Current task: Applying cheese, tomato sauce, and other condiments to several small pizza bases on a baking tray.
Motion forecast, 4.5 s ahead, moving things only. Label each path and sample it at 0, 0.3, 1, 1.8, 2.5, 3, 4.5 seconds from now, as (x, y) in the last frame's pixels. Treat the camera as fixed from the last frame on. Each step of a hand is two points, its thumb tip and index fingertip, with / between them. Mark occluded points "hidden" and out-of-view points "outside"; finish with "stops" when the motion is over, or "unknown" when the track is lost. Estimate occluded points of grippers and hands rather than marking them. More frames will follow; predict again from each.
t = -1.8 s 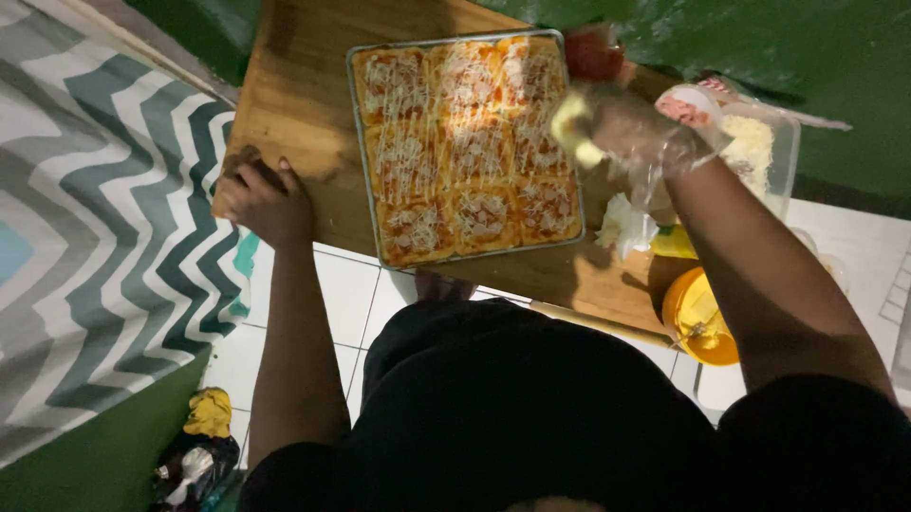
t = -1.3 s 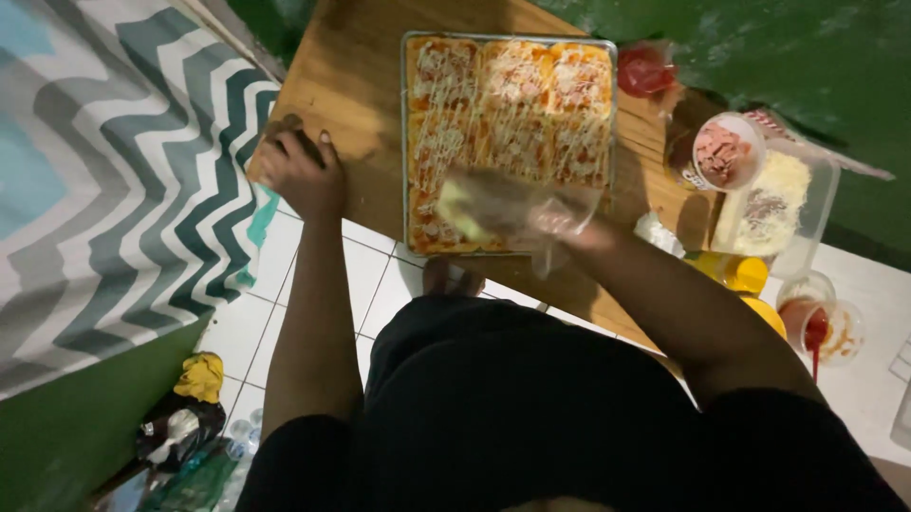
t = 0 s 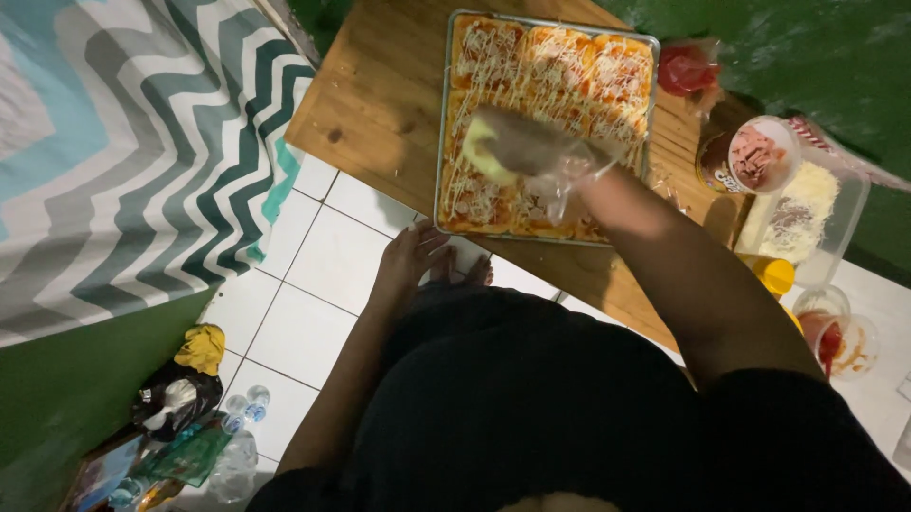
pale yellow mayonnaise piping bag: (485, 149) (521, 149) (586, 127) (490, 146) (487, 143) (512, 142) (529, 148)
left hand: (412, 224)/(435, 222) (415, 221)/(437, 219) (418, 211)/(429, 207) (425, 213)/(430, 206) (400, 210)/(408, 201) (394, 212)/(401, 201) (388, 213)/(394, 202)
right hand: (525, 154)/(466, 156) (559, 168)/(496, 124) (608, 142)/(594, 102) (515, 225)/(499, 124) (493, 198)/(481, 137) (508, 135)/(502, 130) (512, 128)/(505, 128)

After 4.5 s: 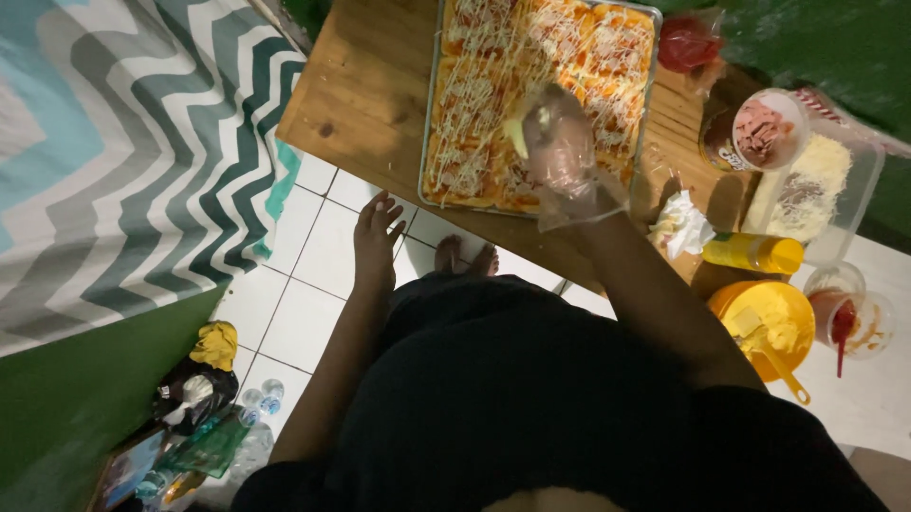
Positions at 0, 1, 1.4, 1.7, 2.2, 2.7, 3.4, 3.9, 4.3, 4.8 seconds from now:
pale yellow mayonnaise piping bag: (521, 132) (534, 146) (506, 189) (535, 163) (567, 138) (570, 149) (557, 166) (578, 161) (595, 161) (579, 180)
left hand: (382, 205)/(388, 194) (379, 206)/(388, 197) (378, 204)/(387, 197) (376, 205)/(385, 196) (376, 204)/(385, 196) (375, 205)/(383, 197) (374, 204)/(382, 195) (334, 175)/(299, 170) (327, 168)/(286, 154) (325, 166)/(285, 153)
right hand: (503, 112)/(495, 113) (535, 151)/(526, 146) (505, 188)/(502, 178) (597, 150)/(573, 137) (582, 146)/(559, 144) (567, 139)/(568, 143) (560, 138)/(561, 129) (597, 132)/(598, 128) (570, 165)/(567, 155) (596, 172)/(590, 165)

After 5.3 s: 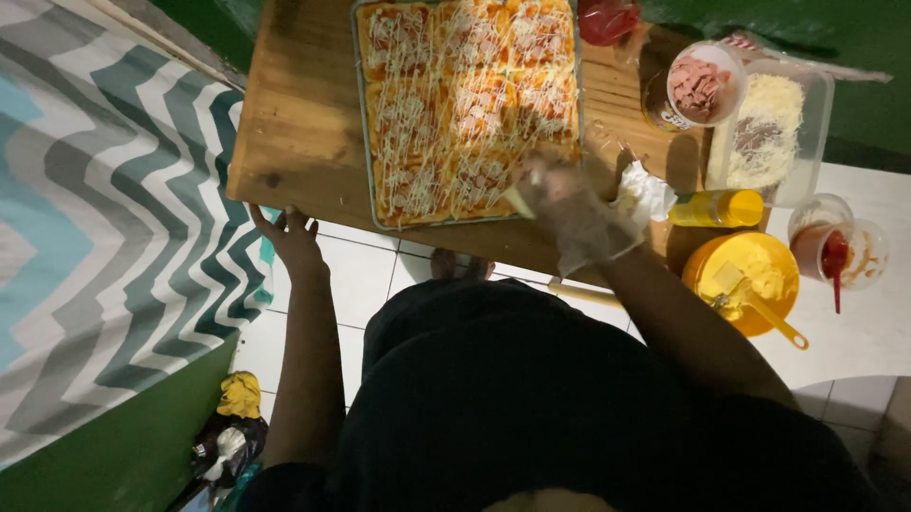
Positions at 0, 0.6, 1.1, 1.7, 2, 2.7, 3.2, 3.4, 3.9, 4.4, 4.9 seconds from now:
pale yellow mayonnaise piping bag: (521, 196) (573, 163) (569, 175) (594, 161) (570, 203) (595, 183) (589, 203) (595, 174) (561, 154) (565, 164) (551, 168)
right hand: (568, 163)/(564, 153) (613, 177)/(596, 164) (621, 182)/(593, 162) (595, 134)/(600, 135) (574, 180)/(572, 172) (602, 162)/(607, 158) (587, 174)/(592, 167) (611, 168)/(603, 167) (555, 135)/(559, 130) (569, 148)/(566, 146) (536, 148)/(540, 149)

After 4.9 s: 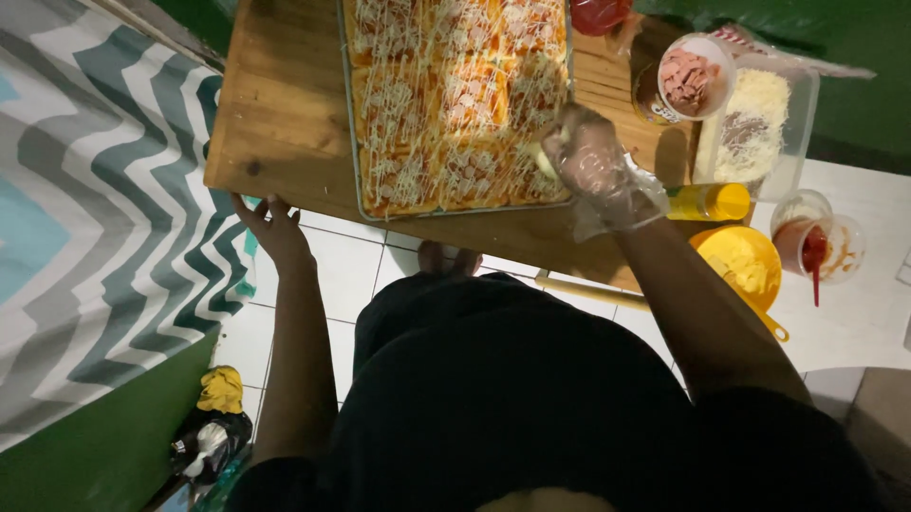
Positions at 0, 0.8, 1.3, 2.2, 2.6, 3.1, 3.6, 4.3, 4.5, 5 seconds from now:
pale yellow mayonnaise piping bag: (547, 158) (486, 178) (502, 184) (617, 137) (665, 125) (638, 131) (618, 129) (594, 68) (608, 75) (625, 84)
left hand: (272, 196)/(233, 188) (272, 196)/(231, 188) (272, 198)/(231, 188) (272, 197)/(229, 188) (269, 199)/(227, 191) (264, 202)/(221, 193) (258, 210)/(219, 203) (551, 143)/(575, 127) (574, 147)/(588, 128) (588, 97)/(559, 72)
right hand: (532, 137)/(536, 138) (533, 158)/(489, 153) (510, 175)/(500, 158) (660, 120)/(599, 115) (700, 137)/(663, 118) (680, 131)/(641, 115) (618, 123)/(631, 114) (638, 57)/(608, 54) (645, 73)/(609, 75) (644, 103)/(657, 57)

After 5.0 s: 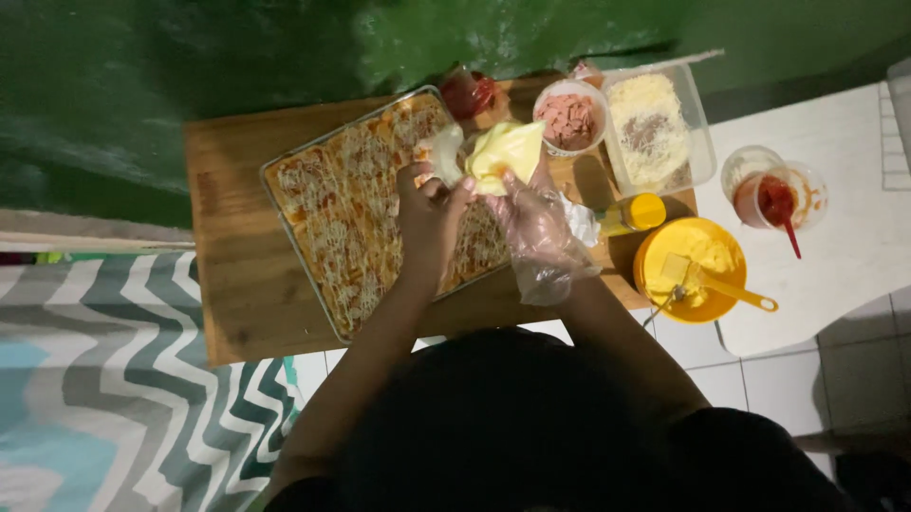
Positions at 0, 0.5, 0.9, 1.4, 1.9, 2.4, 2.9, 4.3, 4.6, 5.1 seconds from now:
pale yellow mayonnaise piping bag: (503, 154) (359, 127) (268, 93) (294, 113) stops
red sauce piping bag: (465, 92) (465, 92) (465, 92) (465, 92) (465, 92) (465, 92) (483, 95) (494, 258) (476, 240) (331, 192)
left hand: (467, 182)/(440, 170) (323, 144)/(321, 139) (236, 127)/(227, 127) (228, 170)/(196, 171) (257, 146)/(201, 145) (277, 150)/(209, 147) (337, 177)/(297, 163) (491, 298)/(485, 279) (422, 302)/(406, 276) (254, 316)/(233, 317)
right hand: (507, 173)/(508, 131) (363, 146)/(347, 107) (256, 105)/(251, 78) (300, 106)/(301, 96) (388, 106)/(387, 88) (495, 88)/(505, 84) (512, 94)/(514, 78) (473, 300)/(473, 236) (466, 262)/(466, 210) (340, 221)/(316, 174)

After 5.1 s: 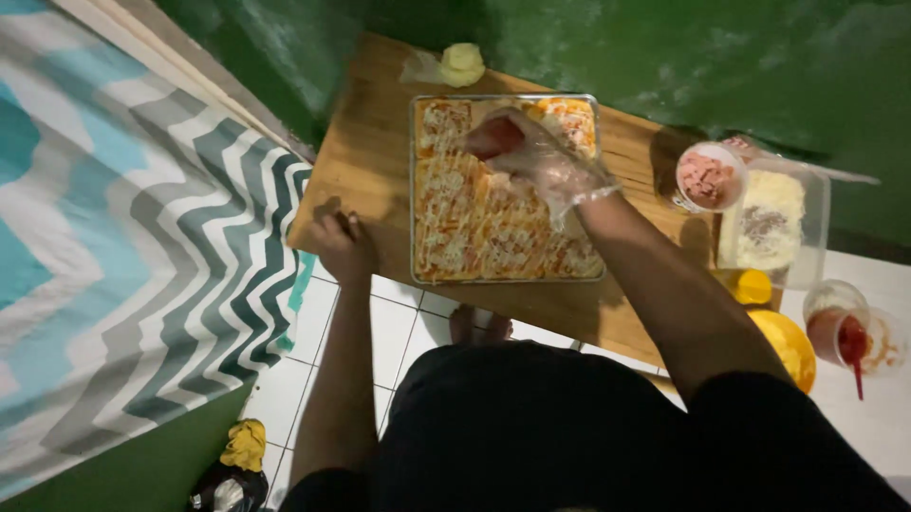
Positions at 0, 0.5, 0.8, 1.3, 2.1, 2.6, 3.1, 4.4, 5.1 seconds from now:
red sauce piping bag: (494, 138) (453, 124) (448, 131) (452, 96) (464, 129) (499, 94) (504, 121) (579, 110) (604, 128)
right hand: (490, 165)/(489, 117) (457, 151)/(446, 106) (455, 156)/(443, 121) (454, 127)/(450, 77) (466, 142)/(451, 100) (492, 125)/(485, 111) (505, 146)/(497, 117) (557, 125)/(553, 111) (596, 168)/(585, 147)

